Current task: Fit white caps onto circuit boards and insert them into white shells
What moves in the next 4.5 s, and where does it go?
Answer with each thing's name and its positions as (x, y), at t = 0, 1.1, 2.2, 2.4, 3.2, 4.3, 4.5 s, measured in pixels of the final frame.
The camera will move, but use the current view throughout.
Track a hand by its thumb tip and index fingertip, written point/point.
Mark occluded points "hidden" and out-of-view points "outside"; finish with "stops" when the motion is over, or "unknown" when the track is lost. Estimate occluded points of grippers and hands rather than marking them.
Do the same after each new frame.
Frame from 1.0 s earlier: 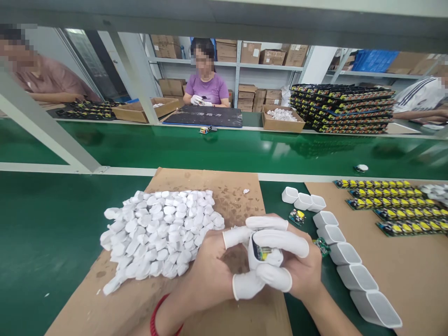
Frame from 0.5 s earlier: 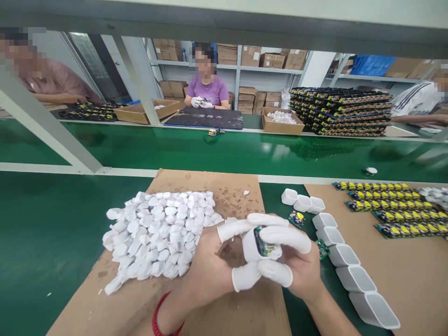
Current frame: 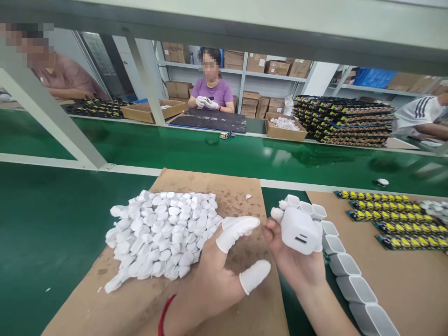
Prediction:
white charger shell with circuit board inside: (300, 231) (260, 240) (267, 260) (266, 261) (263, 256) (259, 244) (262, 247)
left hand: (261, 261)/(259, 226) (264, 252)/(261, 218) (277, 280)/(265, 229) (276, 278)/(274, 240) (275, 278)/(269, 237) (259, 245)/(272, 224) (260, 247)/(269, 231)
right hand: (315, 228)/(292, 210) (253, 259)/(262, 217) (264, 288)/(272, 244) (272, 290)/(274, 247) (285, 260)/(267, 235) (259, 253)/(243, 220) (253, 250)/(244, 221)

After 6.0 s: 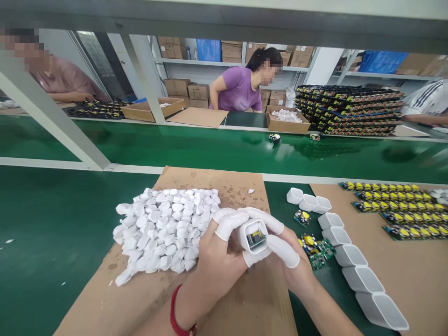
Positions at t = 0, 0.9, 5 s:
white charger shell with circuit board inside: (254, 237) hidden (378, 184)
left hand: (266, 239)/(250, 221) (253, 238)/(256, 230) (276, 252)/(273, 226)
right hand: (265, 234)/(250, 212) (251, 227)/(241, 216) (275, 191)/(274, 184)

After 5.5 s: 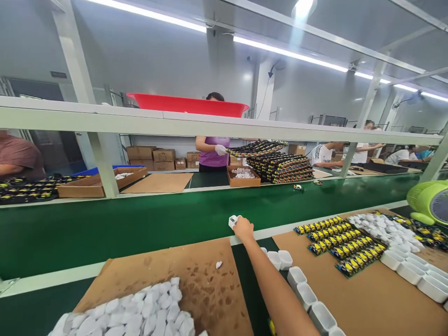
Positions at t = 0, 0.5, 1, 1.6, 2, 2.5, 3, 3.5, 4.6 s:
white charger shell with circuit board inside: (233, 222) (320, 225) stops
green circuit board with yellow transformer: (272, 328) (272, 328) (277, 328) (249, 269) (239, 301) (229, 325) (196, 301) (221, 314) (223, 331)
small white cap: (204, 333) (204, 333) (204, 333) (204, 333) (204, 333) (204, 333) (204, 333) (230, 333) (237, 307)
right hand: (232, 224)/(236, 222) (259, 259)/(256, 251) outside/(270, 321) (257, 272)/(242, 261) (246, 296)/(234, 280) (224, 326)/(226, 316) outside/(209, 324) (225, 324)/(215, 319) (233, 314)/(233, 299)

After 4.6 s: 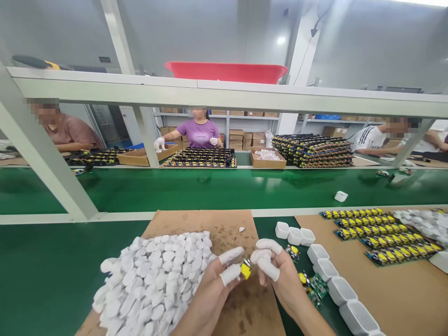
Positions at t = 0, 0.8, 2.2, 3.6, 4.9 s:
green circuit board with yellow transformer: (245, 270) (255, 276) (257, 282) (253, 291) (256, 295)
small white cap: (258, 257) hidden (266, 275) (259, 282) (262, 286)
left hand: (243, 260)/(241, 249) (256, 273)/(256, 258) (258, 282)/(262, 274) (252, 282)/(259, 287) (260, 293)/(265, 284)
right hand: (254, 260)/(253, 251) (258, 275)/(255, 267) (266, 276)/(254, 255) (265, 291)/(250, 266) (263, 293)/(250, 268)

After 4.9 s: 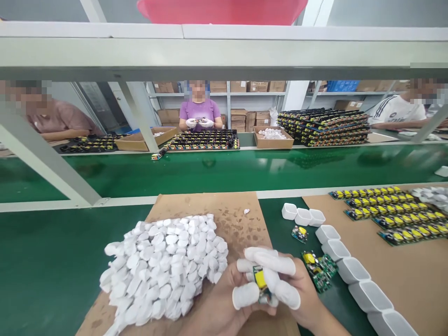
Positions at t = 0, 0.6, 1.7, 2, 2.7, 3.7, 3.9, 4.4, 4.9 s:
green circuit board with yellow transformer: (263, 285) (272, 295) (267, 282) (266, 283) (266, 291) (274, 296) (275, 298) (270, 293) (266, 293)
small white cap: (272, 280) (281, 293) (273, 277) (272, 277) (277, 294) (285, 299) (284, 299) (280, 295) (274, 295)
left hand: (268, 282)/(273, 270) (283, 311)/(273, 282) (274, 279)/(272, 272) (272, 282)/(266, 274) (282, 320)/(274, 287) (287, 327)/(279, 281) (288, 323)/(277, 282) (284, 308)/(283, 293) (276, 298)/(278, 265)
right hand: (272, 286)/(256, 258) (286, 292)/(272, 288) (269, 264)/(244, 266) (266, 281)/(242, 261) (292, 270)/(247, 279) (298, 274)/(280, 284) (300, 301)/(277, 285) (298, 278)/(268, 285) (283, 296)/(258, 283)

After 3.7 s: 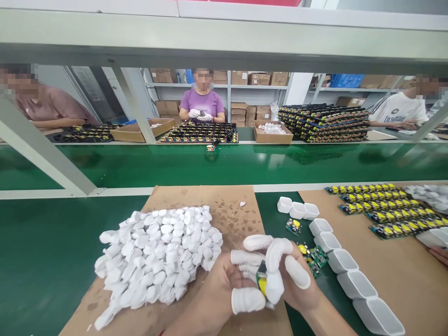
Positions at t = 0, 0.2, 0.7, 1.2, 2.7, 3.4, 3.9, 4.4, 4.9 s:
green circuit board with yellow transformer: (263, 283) (264, 284) (259, 280) (255, 280) (256, 278) (257, 286) (260, 291) (261, 292) (259, 285)
small white cap: (274, 286) (273, 285) (269, 282) (263, 281) (261, 273) (264, 278) (262, 273) (258, 267) (265, 276)
left hand: (274, 311)/(269, 269) (274, 307)/(267, 270) (271, 293)/(272, 280) (265, 284)/(269, 255) (267, 285)/(265, 283) (269, 282)/(266, 271) (268, 273)/(268, 275) (268, 272)/(261, 280) (263, 278)/(254, 280)
right hand: (287, 262)/(269, 271) (288, 287)/(266, 273) (287, 266)/(258, 272) (271, 283)/(248, 270) (294, 295)/(255, 244) (262, 291)/(242, 269) (261, 279)/(253, 283) (252, 271)/(240, 274) (265, 323)/(240, 251)

